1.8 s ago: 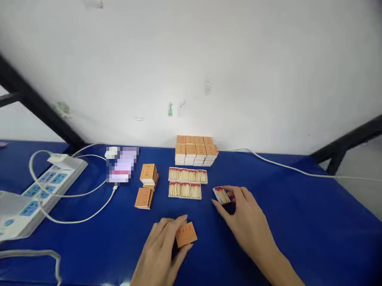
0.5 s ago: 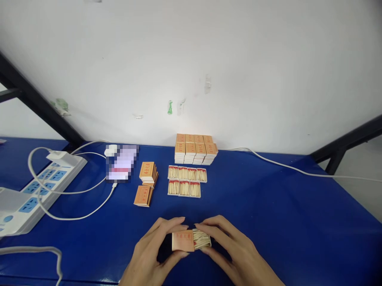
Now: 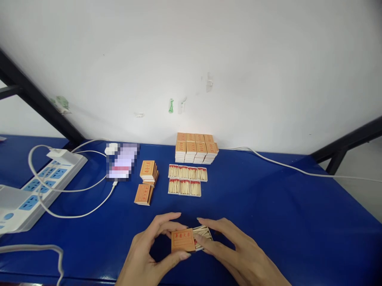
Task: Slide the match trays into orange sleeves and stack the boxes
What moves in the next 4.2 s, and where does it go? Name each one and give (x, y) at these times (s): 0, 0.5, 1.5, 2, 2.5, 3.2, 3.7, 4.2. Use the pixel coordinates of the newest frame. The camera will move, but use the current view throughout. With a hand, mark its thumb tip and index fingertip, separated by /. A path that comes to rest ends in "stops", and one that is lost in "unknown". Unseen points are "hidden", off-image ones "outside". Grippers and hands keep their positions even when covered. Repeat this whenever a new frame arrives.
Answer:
orange matchbox sleeve: (183, 240) (185, 246) (204, 275) (224, 150) (221, 148) (217, 145) stops
tray of matches: (202, 237) (201, 246) hidden hidden hidden hidden hidden hidden
orange matchbox sleeve: (143, 193) (143, 193) (143, 193) (143, 193) (143, 193) (139, 197) (177, 232) (173, 229)
tray of matches: (195, 188) (195, 188) (195, 188) (195, 188) (195, 188) (196, 188) (205, 206) (199, 216)
left hand: (188, 250)/(180, 216) (188, 259)/(182, 221) outside/(182, 204) (169, 251)/(155, 206) (152, 222)/(136, 203) (144, 203)/(126, 191) (170, 238)/(168, 210) (175, 231)/(163, 206)
right hand: (217, 249)/(195, 239) (209, 259)/(198, 233) outside/(189, 274) (220, 152)/(222, 145) unknown

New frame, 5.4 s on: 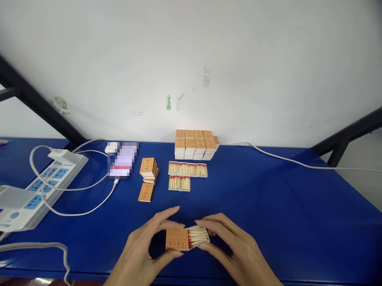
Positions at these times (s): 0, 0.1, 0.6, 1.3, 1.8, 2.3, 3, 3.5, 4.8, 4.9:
orange matchbox sleeve: (177, 239) (177, 238) (185, 268) (182, 271) (233, 147) (217, 140) stops
tray of matches: (198, 236) (197, 234) (203, 271) hidden hidden hidden hidden hidden hidden hidden
orange matchbox sleeve: (146, 191) (146, 191) (146, 191) (146, 191) (146, 191) (146, 191) (146, 191) (152, 214) (171, 224) (172, 230)
tray of matches: (185, 184) (185, 184) (185, 184) (185, 184) (185, 184) (185, 184) (185, 184) (186, 188) (193, 222) (194, 229)
left hand: (181, 248)/(177, 209) (181, 248)/(178, 209) outside/(178, 207) outside/(176, 200) (173, 249)/(158, 197) (145, 225)/(132, 200) (151, 195)/(138, 189) (155, 221)/(151, 204) (173, 228)/(176, 215) (176, 235)/(180, 221)
right hand: (203, 242)/(195, 224) (200, 244)/(194, 226) outside/(188, 252) (182, 283)/(173, 272) (228, 155)/(232, 145) (215, 142)/(220, 134) (223, 157)/(221, 154) (197, 194)/(188, 197) (193, 227)/(188, 217) (194, 236)/(185, 226)

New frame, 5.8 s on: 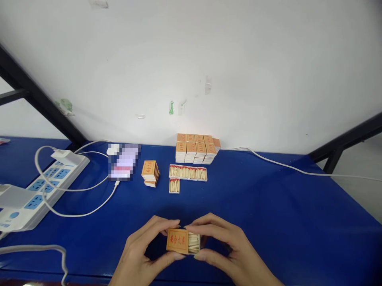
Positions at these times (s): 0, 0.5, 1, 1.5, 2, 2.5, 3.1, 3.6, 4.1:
orange matchbox sleeve: (177, 241) (191, 277) (214, 189) (225, 149) (216, 140) stops
orange matchbox sleeve: (149, 168) (149, 168) (149, 168) (149, 168) (149, 168) (149, 168) (168, 218) (171, 229) (172, 225)
tray of matches: (174, 186) (174, 186) (174, 186) (174, 186) (174, 186) (174, 186) (181, 196) (194, 200) (190, 227)
left hand: (181, 251)/(181, 224) outside/(192, 225) outside/(197, 233) (175, 243)/(173, 215) (156, 215)/(156, 205) (154, 175)/(141, 168) (162, 226)/(160, 203) (170, 232)/(172, 211) (174, 229)/(170, 207)
right hand: (191, 256)/(183, 231) outside/(173, 274) outside (219, 152)/(223, 144) (218, 142)/(220, 139) (216, 169)/(211, 165) (204, 211)/(187, 200) (194, 208)/(198, 199) (195, 236)/(187, 218)

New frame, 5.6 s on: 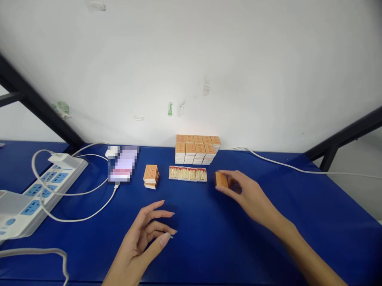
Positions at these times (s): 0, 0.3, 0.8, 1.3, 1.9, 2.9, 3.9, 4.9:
orange matchbox sleeve: (221, 180) (217, 163) (216, 160) stops
orange matchbox sleeve: (150, 172) (150, 172) (150, 172) (149, 172) (170, 229) (174, 234) (179, 247) (184, 270)
tray of matches: (202, 175) (202, 175) (202, 175) (203, 175) (215, 193) (194, 234) (195, 250) hidden
left hand: (168, 227)/(165, 203) (160, 225)/(157, 205) (140, 195)/(137, 186) (155, 176)/(143, 167) (164, 237)/(167, 215) (179, 240)/(172, 209) (186, 264)/(177, 214) outside/(181, 206)
right hand: (216, 187)/(215, 176) (217, 167)/(219, 158) (217, 165)/(220, 152) (209, 181)/(205, 180) (230, 196)/(223, 193) (200, 239)/(186, 228) (191, 266)/(182, 232) outside/(170, 247)

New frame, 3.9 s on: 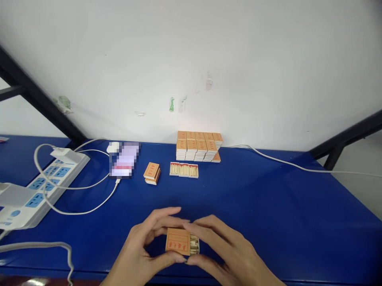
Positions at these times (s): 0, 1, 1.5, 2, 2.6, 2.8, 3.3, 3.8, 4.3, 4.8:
orange matchbox sleeve: (178, 241) (183, 263) (194, 227) (228, 160) (218, 155) stops
orange matchbox sleeve: (152, 170) (152, 170) (152, 170) (152, 170) (152, 170) (152, 170) (154, 174) (181, 212) stops
tray of matches: (193, 171) (193, 171) (193, 171) (193, 171) (193, 171) (193, 171) (193, 170) (208, 188) (208, 193) (204, 202)
left hand: (186, 258)/(177, 209) outside/(181, 201) (194, 227)/(192, 214) (177, 211)/(173, 204) (152, 194)/(148, 191) (148, 178)/(137, 171) (160, 179)/(141, 164) (180, 220)/(184, 202) (181, 218)/(182, 198) (184, 218)/(182, 198)
right hand: (190, 260)/(182, 227) outside/(169, 241) (195, 242)/(188, 215) (225, 164)/(228, 154) (217, 157)/(218, 148) (218, 159)/(221, 147) (204, 178)/(196, 177) (222, 187)/(214, 187) (207, 202)/(207, 187) (208, 206)/(202, 199)

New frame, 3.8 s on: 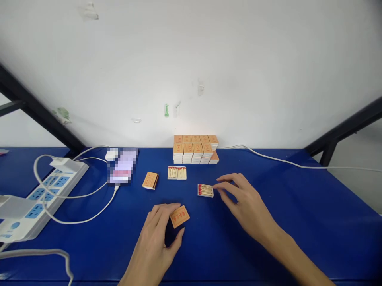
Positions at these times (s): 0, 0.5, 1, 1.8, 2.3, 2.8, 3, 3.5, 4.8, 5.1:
orange matchbox sleeve: (179, 216) (177, 217) (179, 218) (181, 227) (179, 235) (188, 247) (193, 259) (192, 269) (216, 154) (215, 154)
tray of matches: (205, 191) (206, 196) (202, 205) (199, 224) (198, 235) (203, 257) (208, 270) hidden hidden hidden
left hand: (179, 225)/(182, 206) (180, 222)/(180, 202) (182, 221)/(180, 201) (183, 232)/(180, 200) (185, 243)/(176, 202) (194, 267)/(177, 195) (193, 285)/(180, 192) outside/(184, 194) (154, 200)/(142, 186) (147, 190)/(141, 180)
right hand: (219, 189)/(211, 189) (205, 204)/(204, 190) (206, 208)/(200, 202) (203, 227)/(192, 217) (200, 251)/(189, 226) outside/(185, 232) outside/(183, 239) outside/(180, 258) (215, 157)/(218, 144) (214, 158)/(217, 143)

